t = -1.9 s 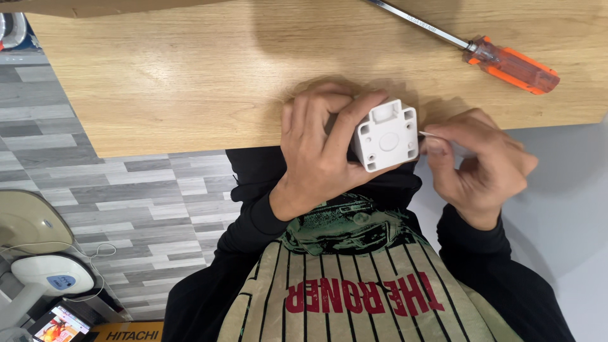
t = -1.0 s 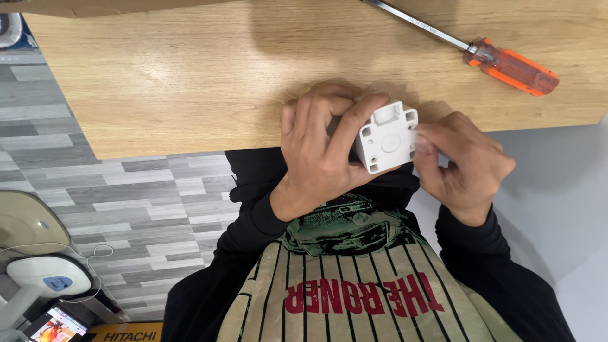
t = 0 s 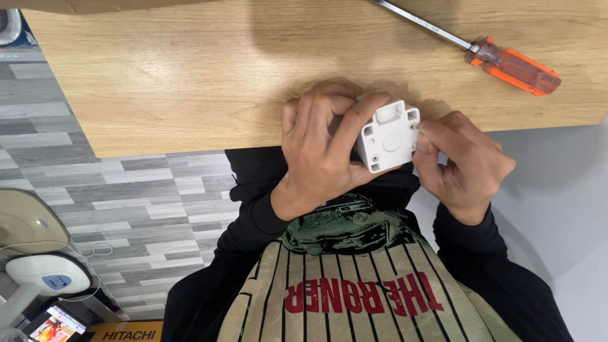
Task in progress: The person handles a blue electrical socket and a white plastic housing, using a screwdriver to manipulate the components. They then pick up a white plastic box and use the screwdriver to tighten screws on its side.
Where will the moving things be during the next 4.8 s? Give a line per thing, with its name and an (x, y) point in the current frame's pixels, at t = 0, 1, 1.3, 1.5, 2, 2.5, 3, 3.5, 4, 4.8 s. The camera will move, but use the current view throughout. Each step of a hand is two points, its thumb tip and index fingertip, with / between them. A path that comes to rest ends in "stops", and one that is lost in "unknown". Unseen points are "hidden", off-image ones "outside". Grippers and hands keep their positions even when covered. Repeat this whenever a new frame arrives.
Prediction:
small translucent plastic scraper: (437, 148) (438, 152) (444, 149) (451, 142) (455, 148) (455, 148) (455, 147) (454, 147) (456, 150) (429, 165)
right hand: (427, 131)/(420, 132) (424, 132)/(423, 130) (428, 132)/(428, 128) (426, 141)/(424, 136) (426, 141)/(424, 142) (429, 138)/(424, 141) (429, 138)/(424, 143) (427, 135)/(422, 142) (431, 138)/(425, 145) (400, 150)/(392, 158)

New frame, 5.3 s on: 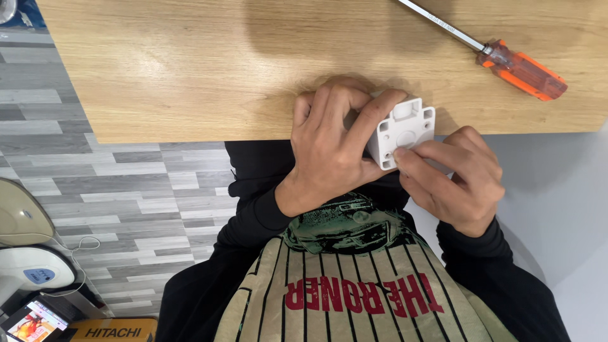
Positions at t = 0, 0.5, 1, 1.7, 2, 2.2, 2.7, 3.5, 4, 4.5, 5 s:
left hand: (420, 141)/(395, 90) (419, 141)/(394, 89) (414, 132)/(395, 90) (418, 132)/(396, 88) (414, 131)/(395, 91) (414, 130)/(396, 90) (408, 126)/(395, 89) (422, 175)/(404, 89) (423, 168)/(402, 90) (424, 169)/(402, 89) (421, 159)/(402, 90)
right hand: (412, 147)/(400, 155) (409, 148)/(401, 156) (409, 149)/(401, 158) (408, 148)/(402, 156) (407, 146)/(404, 154) (406, 150)/(398, 158) (405, 148)/(395, 159) (394, 146)/(387, 155) (393, 148)/(386, 156) (392, 147)/(386, 156) (387, 149)/(385, 157)

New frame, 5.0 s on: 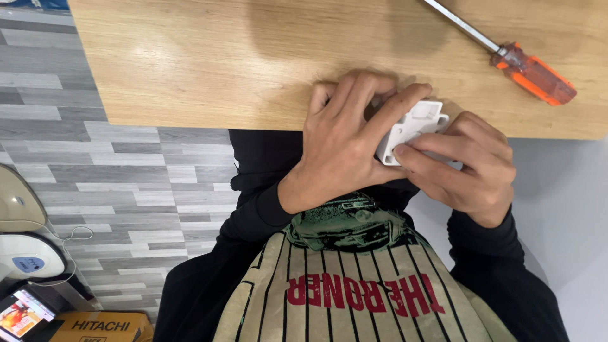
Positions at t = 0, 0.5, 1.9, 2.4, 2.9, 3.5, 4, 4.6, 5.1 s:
small translucent plastic scraper: (441, 158) (441, 157) (462, 78) (452, 90) (450, 101) (449, 102) (457, 91) (415, 87) (410, 88)
left hand: (437, 155)/(423, 85) (438, 151)/(423, 87) (425, 174)/(414, 78) unknown
right hand: (402, 144)/(400, 152) (404, 148)/(400, 152) (450, 73)/(454, 54) (433, 74)/(433, 66) (433, 83)/(431, 79) (431, 79)/(430, 79) (437, 81)/(422, 80) (410, 78)/(409, 74) (403, 81)/(408, 70)

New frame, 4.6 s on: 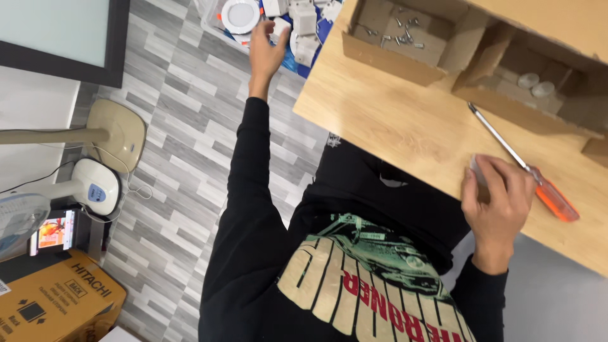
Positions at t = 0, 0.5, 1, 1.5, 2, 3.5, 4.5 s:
small translucent plastic scraper: (478, 172) (475, 171) (482, 176) (487, 178) (492, 174) hidden hidden
white and blue electrical socket: hidden hidden (304, 25) (285, 40) (445, 165) (478, 173) (481, 174)
small round white plastic cap: hidden hidden hidden hidden (443, 161) (470, 171) hidden
left hand: (288, 31)/(276, 27) (319, 18)/outside (312, 31)/(302, 16) (289, 51)/(273, 31) (432, 181)/(456, 152) (483, 185)/(486, 166) (473, 174)/(498, 165)
right hand: (476, 166)/(477, 163) (471, 166)/(477, 160) (482, 166)/(480, 161) (482, 167)/(480, 166) (474, 190)/(495, 166) (458, 185)/(496, 161) (455, 180)/(495, 159)

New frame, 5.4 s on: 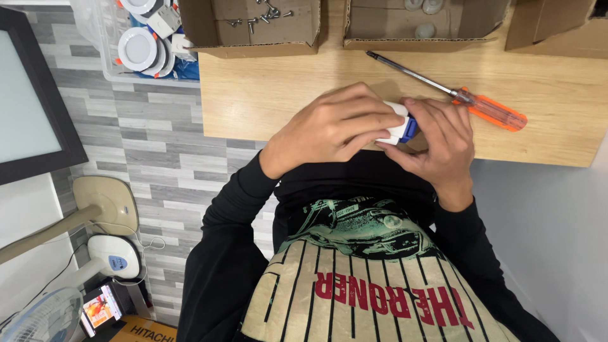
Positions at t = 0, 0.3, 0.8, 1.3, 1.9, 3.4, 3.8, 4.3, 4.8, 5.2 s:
small round white plastic cap: hidden (380, 122) (379, 123) (380, 117) (403, 4) hidden hidden hidden hidden hidden
orange-handled screwdriver: (456, 95) (456, 95) (456, 95) (456, 95) (456, 95) (534, 148) (513, 174) (502, 173) (500, 175) (494, 173)
left hand: (389, 134)/(400, 122) (413, 149)/(409, 97) (383, 131)/(394, 115) (402, 139)/(392, 107) (423, 26)/(401, 21) (422, 157)/(419, 120) (421, 149)/(419, 122) (416, 141)/(417, 122) stops
right hand: (376, 137)/(407, 104) (383, 139)/(410, 106) (374, 136)/(408, 103) (375, 136)/(409, 103) (376, 135)/(411, 104) (585, 173)/(583, 164) (578, 191)/(568, 183) (570, 192)/(561, 181) (571, 189)/(551, 177) (536, 189)/(546, 178)

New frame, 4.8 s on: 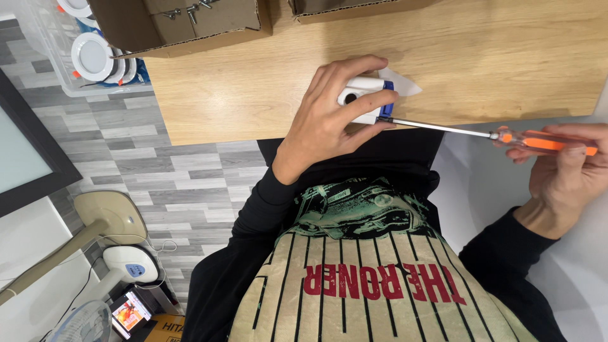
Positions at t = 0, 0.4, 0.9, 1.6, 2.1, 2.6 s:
right hand: (576, 143)/(553, 131) (537, 147)/(547, 133) (552, 147)/(539, 122) (527, 153)/(552, 128) (529, 150)/(548, 140) (539, 144)/(547, 132)

